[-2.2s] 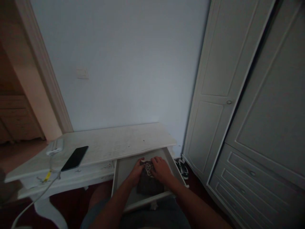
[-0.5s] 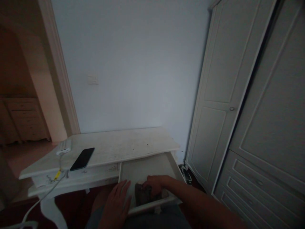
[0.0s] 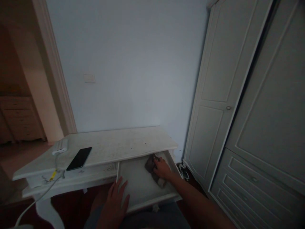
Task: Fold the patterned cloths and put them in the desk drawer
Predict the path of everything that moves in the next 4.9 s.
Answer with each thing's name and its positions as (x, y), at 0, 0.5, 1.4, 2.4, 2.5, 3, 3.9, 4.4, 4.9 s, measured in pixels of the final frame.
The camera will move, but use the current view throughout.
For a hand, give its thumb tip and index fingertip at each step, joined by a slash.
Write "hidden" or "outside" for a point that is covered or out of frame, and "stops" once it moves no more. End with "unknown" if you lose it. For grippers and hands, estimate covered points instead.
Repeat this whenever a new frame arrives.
brown and cream patterned cloth: (154, 169) (130, 173) (139, 169) (130, 191) (133, 196) (156, 192) (140, 204) (170, 196) (144, 195)
left hand: (125, 195)/(127, 183) (125, 195)/(127, 184) (125, 194)/(126, 180) (126, 192)/(122, 178) (125, 192)/(123, 179) (123, 192)/(123, 180) (119, 194)/(124, 187) (140, 211)/(141, 203) (134, 200)/(136, 201)
right hand: (154, 170)/(153, 161) (125, 188)/(126, 171) (134, 173)/(136, 161) (127, 195)/(127, 191) (134, 202)/(134, 200) (157, 194)/(158, 194) (141, 228)/(140, 201) (176, 211)/(168, 189) (147, 214)/(145, 194)

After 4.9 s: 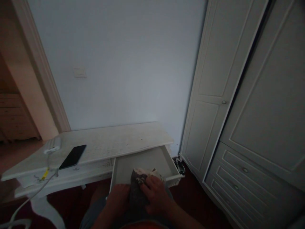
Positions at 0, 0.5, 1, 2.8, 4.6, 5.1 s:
brown and cream patterned cloth: (141, 190) (164, 186) (154, 185) (130, 193) (133, 195) (134, 200)
left hand: (131, 194)/(132, 195) (137, 191)/(136, 188) (137, 191)/(136, 189) (112, 199)/(114, 180) (130, 191)/(127, 174) unknown
right hand: (143, 207)/(142, 188) (165, 210)/(162, 184) (147, 201)/(146, 177) (115, 202)/(117, 190) (145, 194)/(146, 182) (147, 195)/(146, 180)

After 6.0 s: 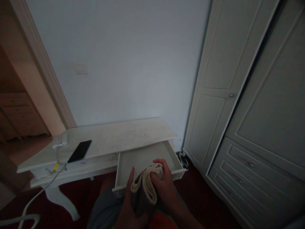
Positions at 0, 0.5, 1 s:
brown and cream patterned cloth: (145, 189) (140, 197) (153, 177)
right hand: (151, 172)/(155, 162) (149, 172)/(151, 162) (163, 168)/(160, 158)

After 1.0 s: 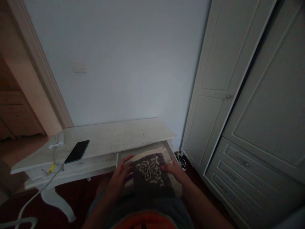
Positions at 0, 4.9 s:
brown and cream patterned cloth: (152, 176) (124, 182)
left hand: (130, 165)/(132, 158) (113, 179)/(107, 162)
right hand: (161, 167)/(159, 158) (135, 179)/(132, 157)

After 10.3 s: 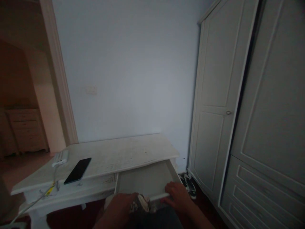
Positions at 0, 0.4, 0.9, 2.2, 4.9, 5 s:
brown and cream patterned cloth: (134, 205) (132, 205) hidden (150, 174) (149, 204) (150, 204)
left hand: (134, 215)/(140, 203) (131, 214)/(143, 197) unknown
right hand: (160, 200)/(167, 196) (159, 201)/(167, 195) (159, 201)/(167, 196) (143, 194)/(152, 171) outside/(143, 217) outside/(146, 217)

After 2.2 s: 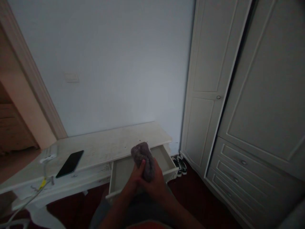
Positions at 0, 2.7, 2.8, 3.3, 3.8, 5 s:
brown and cream patterned cloth: (143, 161) (145, 186) (146, 186) (166, 178) (170, 175) (163, 172)
left hand: (141, 158)/(146, 156) (140, 190)/(142, 185) (140, 191)/(142, 186) (140, 188)/(139, 186) stops
right hand: (137, 179)/(145, 158) (138, 211)/(140, 197) (143, 211)/(143, 196) (158, 192)/(158, 186) (164, 192)/(163, 185) (153, 183)/(153, 174)

